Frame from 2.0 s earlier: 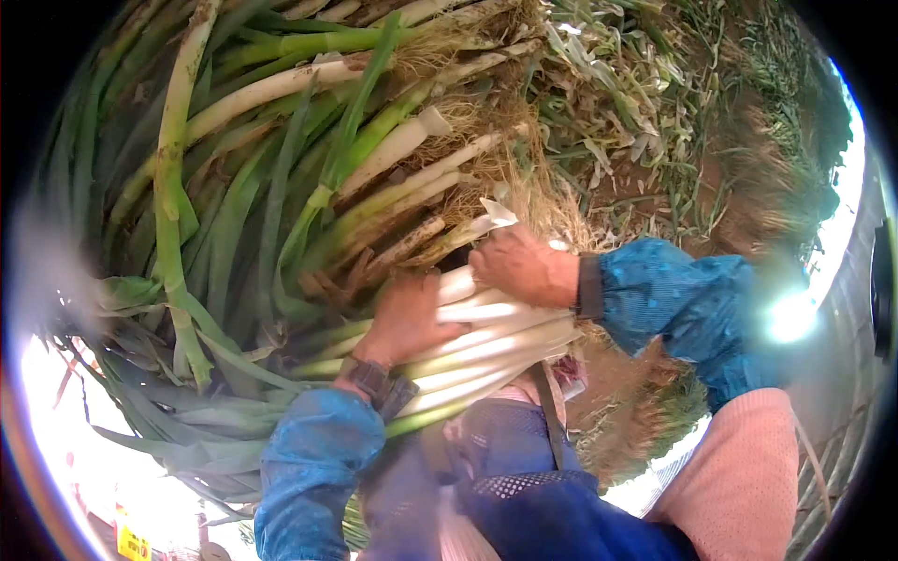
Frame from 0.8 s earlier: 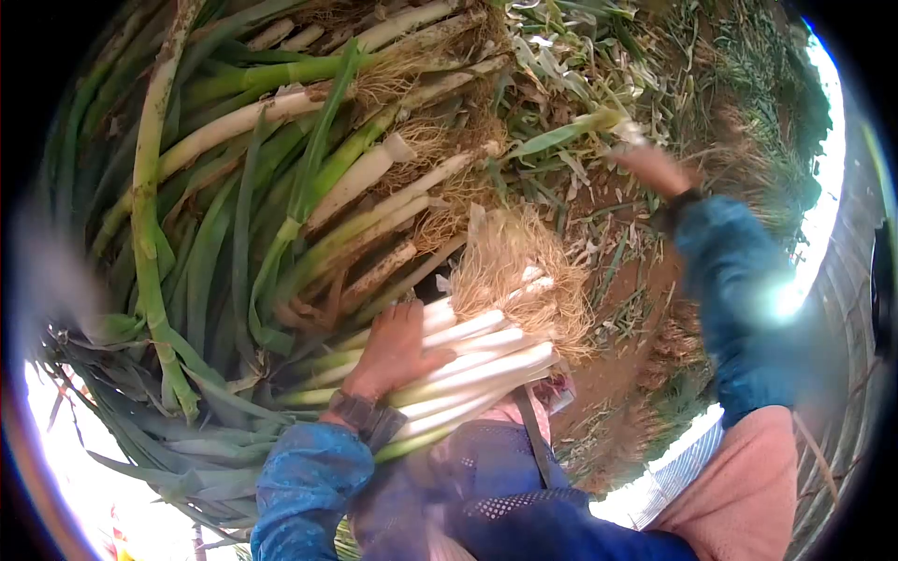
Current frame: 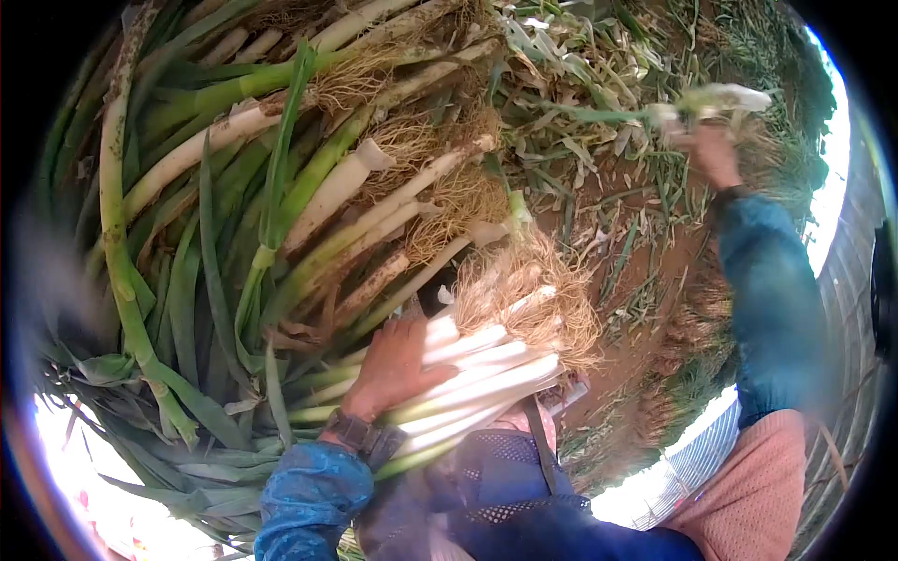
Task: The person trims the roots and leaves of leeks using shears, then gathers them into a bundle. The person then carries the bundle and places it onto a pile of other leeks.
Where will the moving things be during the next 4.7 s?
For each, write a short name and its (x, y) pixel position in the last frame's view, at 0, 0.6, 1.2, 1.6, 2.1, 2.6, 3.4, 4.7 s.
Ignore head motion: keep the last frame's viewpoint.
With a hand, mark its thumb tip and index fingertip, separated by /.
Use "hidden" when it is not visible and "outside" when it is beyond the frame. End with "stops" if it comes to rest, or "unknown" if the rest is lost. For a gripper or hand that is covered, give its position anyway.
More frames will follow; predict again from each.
green leek leaf strip: (514, 203) (531, 213) (535, 211) (525, 207) (641, 133) hidden hidden hidden
white leek skin strip: hidden hidden hidden hidden hidden hidden (551, 231) (695, 97)
left hand: (452, 371)/(422, 325) (440, 349)/(412, 302) (427, 316)/(407, 309) (432, 317)/(411, 314) (431, 315)/(410, 319) (428, 324)/(407, 321) (430, 332)/(407, 329) (434, 323)/(411, 319)
right hand: (666, 140)/(680, 135) (522, 289)/(526, 283) (542, 274)/(550, 271) (556, 224)/(557, 215) (669, 164)/(673, 152) (546, 210)/(548, 203) (580, 173)/(587, 177) (636, 161)/(645, 143)

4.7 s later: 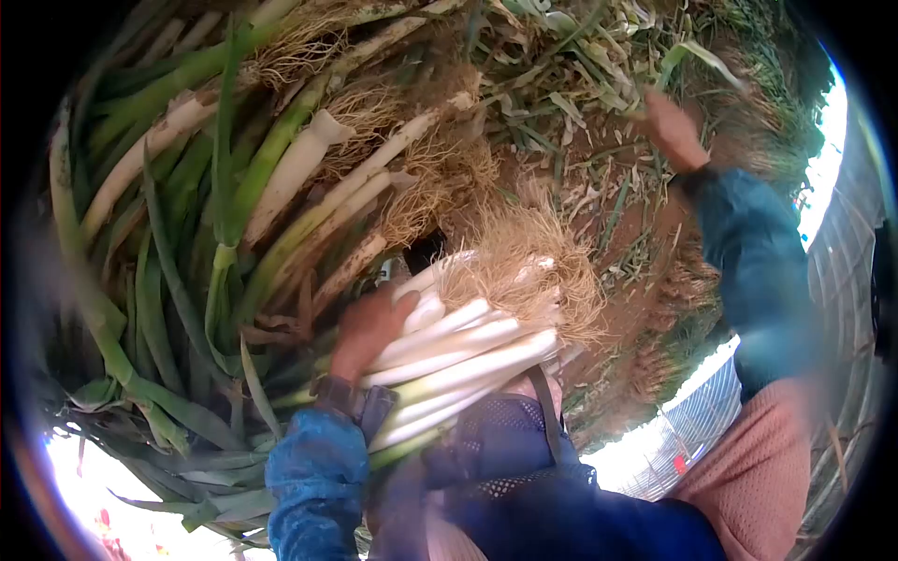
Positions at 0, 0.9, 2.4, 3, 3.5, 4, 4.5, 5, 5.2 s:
bundle of peeled leeks: (396, 379) (406, 370) (393, 396) (378, 391) (362, 401) (354, 403) (360, 402) (334, 406) (318, 418)
left hand: (416, 299)/(393, 295) (397, 275)/(388, 277) (426, 340)/(402, 326) (423, 365)/(400, 349) (425, 366)/(399, 352) (412, 382)/(389, 363) (401, 387)/(384, 362) (386, 402)/(364, 369) (377, 427)/(355, 381)
right hand: (630, 117)/(639, 99) (550, 292)/(564, 282) (521, 209)/(521, 170) (598, 232)/(602, 228) (450, 275)/(440, 270) (415, 352)/(417, 341) (430, 352)/(437, 332) (344, 333)/(387, 346) (323, 380)/(358, 366)

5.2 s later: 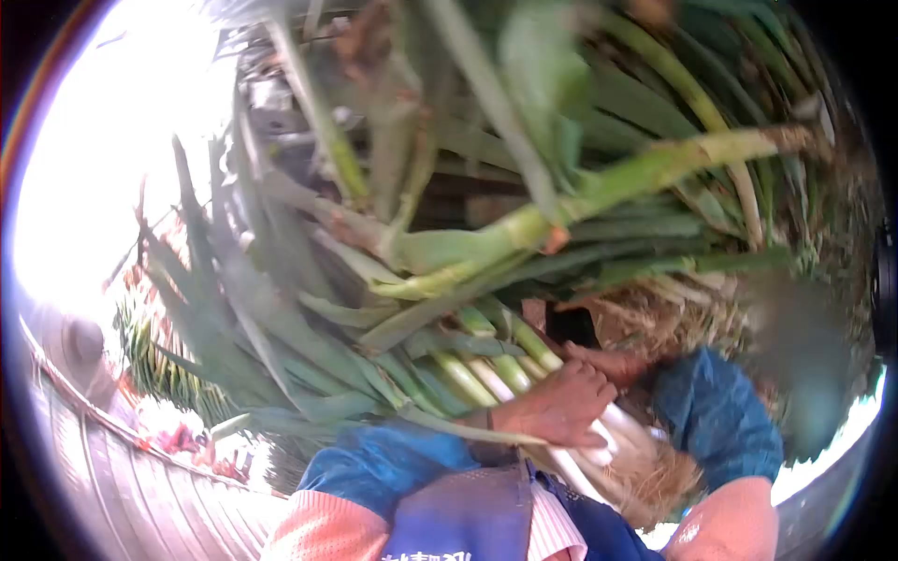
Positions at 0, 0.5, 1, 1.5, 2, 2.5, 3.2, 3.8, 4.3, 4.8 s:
bundle of peeled leeks: (470, 367) (484, 371) (521, 351) (548, 315) (508, 313) (444, 375) (427, 392) stops
thick unpeeled leek: (582, 199) (582, 199) (582, 199) (582, 199) (582, 199) (582, 199) (582, 199) (582, 199) (560, 237) (481, 511)
left hand: (596, 438)/(599, 393) (335, 437)/(367, 454) (437, 403)/(462, 398) (457, 405)/(481, 393) (433, 432)/(451, 414) (421, 470)/(426, 451) (405, 451)/(414, 435) (354, 415)/(374, 401) (446, 557)/(401, 559) (289, 471)/(301, 427)
right hand: (564, 365)/(543, 365) (562, 407)/(545, 394) (561, 414)/(560, 405) (514, 453)/(523, 422) (410, 510)/(428, 468) (374, 544)/(357, 514) (391, 399)/(390, 383) (567, 400)/(579, 360) (604, 350)/(596, 324) outside

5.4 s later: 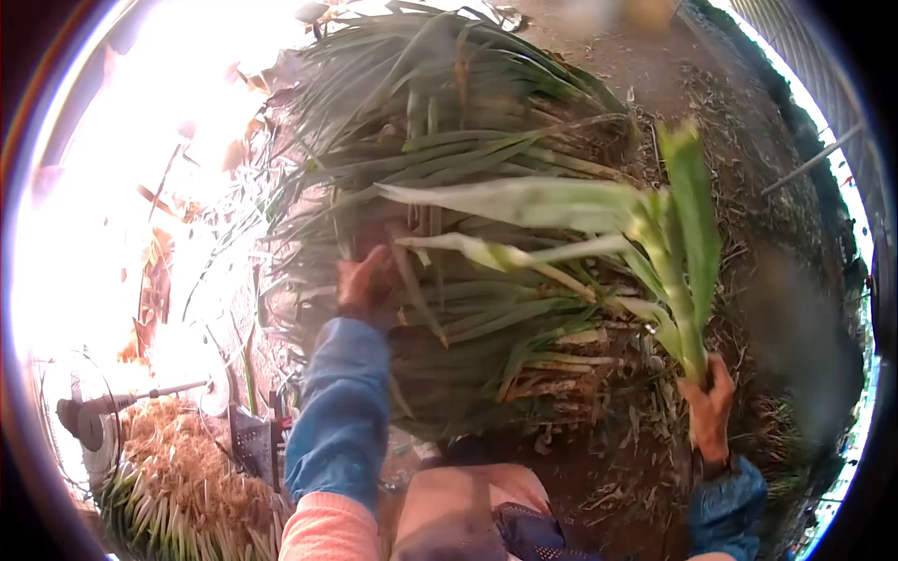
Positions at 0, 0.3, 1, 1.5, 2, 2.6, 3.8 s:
thick unpeeled leek: (686, 334) (663, 359) (487, 258) (518, 259) (518, 259) (518, 259) hidden
loose green leek leaf: (379, 238) (407, 189) (243, 326) (451, 372) hidden hidden hidden
left hand: (378, 251)/(368, 260) (414, 251)/(378, 251) (229, 383)/(222, 369) (427, 426)/(433, 406) (369, 387)/(373, 361) (552, 338)/(565, 319) (414, 359)/(424, 350)
right hand: (684, 383)/(694, 363) (656, 402)/(666, 386) (514, 268)/(513, 252) (438, 401)/(421, 395) (768, 391)/(774, 385) (505, 440)/(511, 436) (303, 530)/(302, 529)

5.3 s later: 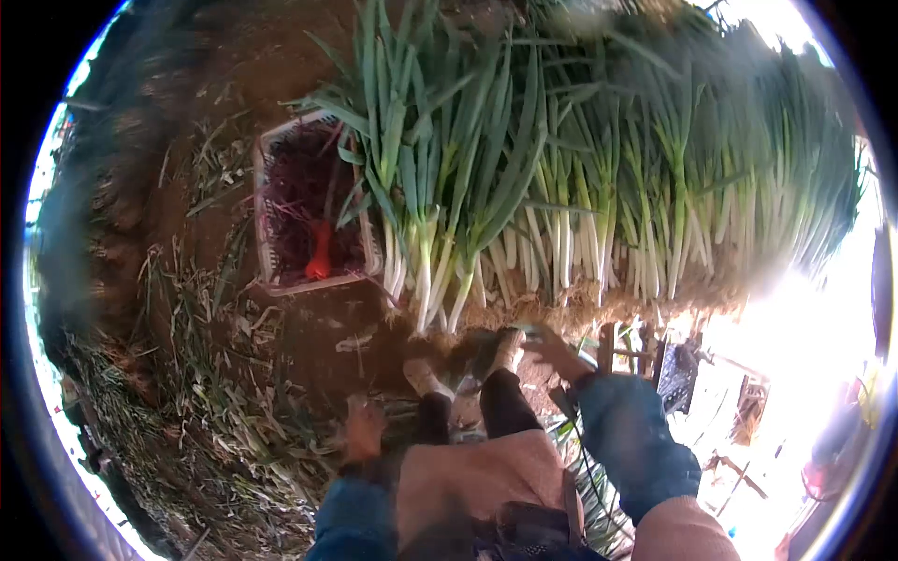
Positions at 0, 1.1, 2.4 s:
bundle of peeled leeks: (428, 217) (418, 213) (415, 191)
left hand: (362, 403)/(369, 395) (431, 277)/(450, 285) (418, 260)/(408, 267)
right hand: (527, 344)/(528, 327) (443, 158)/(450, 159) (417, 131)/(427, 114)

